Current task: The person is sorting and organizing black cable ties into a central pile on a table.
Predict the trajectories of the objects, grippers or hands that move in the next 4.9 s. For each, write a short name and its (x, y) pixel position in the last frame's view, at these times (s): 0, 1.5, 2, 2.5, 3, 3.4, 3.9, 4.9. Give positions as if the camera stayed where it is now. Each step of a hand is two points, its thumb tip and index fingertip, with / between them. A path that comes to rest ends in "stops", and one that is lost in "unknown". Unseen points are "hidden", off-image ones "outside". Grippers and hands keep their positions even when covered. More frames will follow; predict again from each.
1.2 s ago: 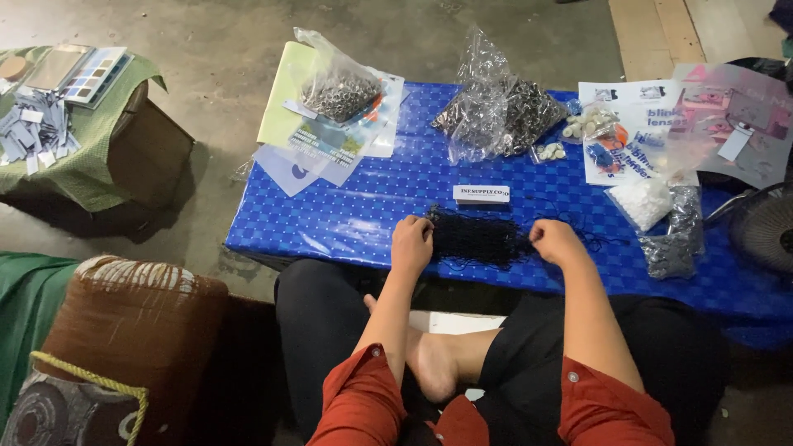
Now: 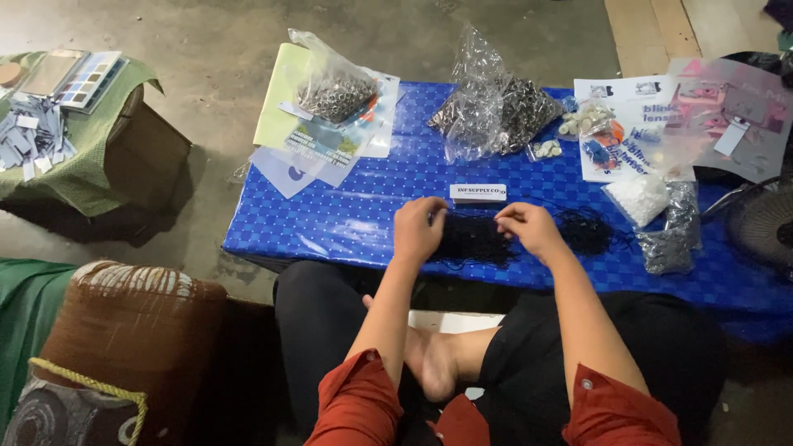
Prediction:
thin black cable tie: (477, 218) (476, 221) (463, 229) (454, 234) hidden hidden hidden hidden
thin black cable tie: hidden hidden hidden hidden hidden (542, 232) (519, 223) (467, 237)
left hand: (444, 212)/(446, 208) (468, 230)/(469, 229) (447, 213)/(450, 208) (426, 230)/(422, 232) (429, 241)/(425, 233) (451, 243)/(452, 233) (515, 228)/(515, 222) (422, 237)/(420, 241)
right hand: (499, 220)/(495, 216) (487, 231)/(480, 215) (478, 233)/(474, 231) (488, 233)/(484, 237) (542, 240)/(538, 237) (539, 246)/(536, 247) (520, 225)/(516, 225) (513, 246)/(511, 245)

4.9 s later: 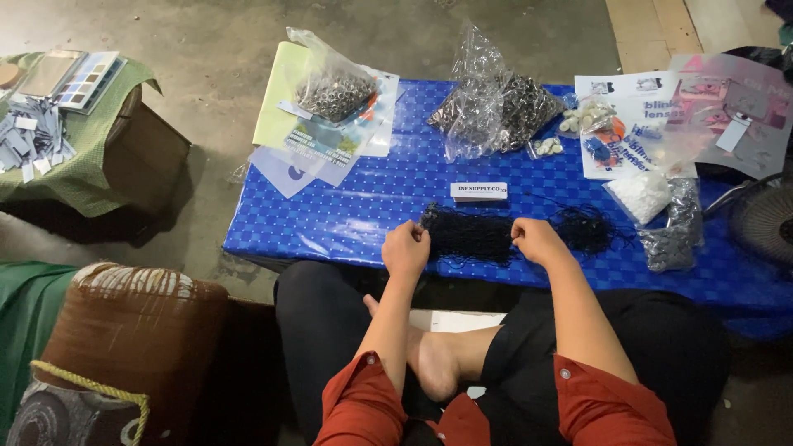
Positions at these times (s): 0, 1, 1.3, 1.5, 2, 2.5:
thin black cable tie: hidden (542, 232) (533, 232) (528, 231) (526, 227) (526, 220)
left hand: (424, 235)/(421, 240) (431, 239)/(428, 241) (467, 240)/(464, 238) (498, 237)/(499, 229) (517, 233)/(519, 228) (512, 224)/(515, 224)
right hand: (515, 243)/(513, 242) (548, 235)/(539, 236) (533, 239)/(530, 238) (528, 234)/(527, 235) (528, 226)/(527, 226) (533, 218)/(531, 219)

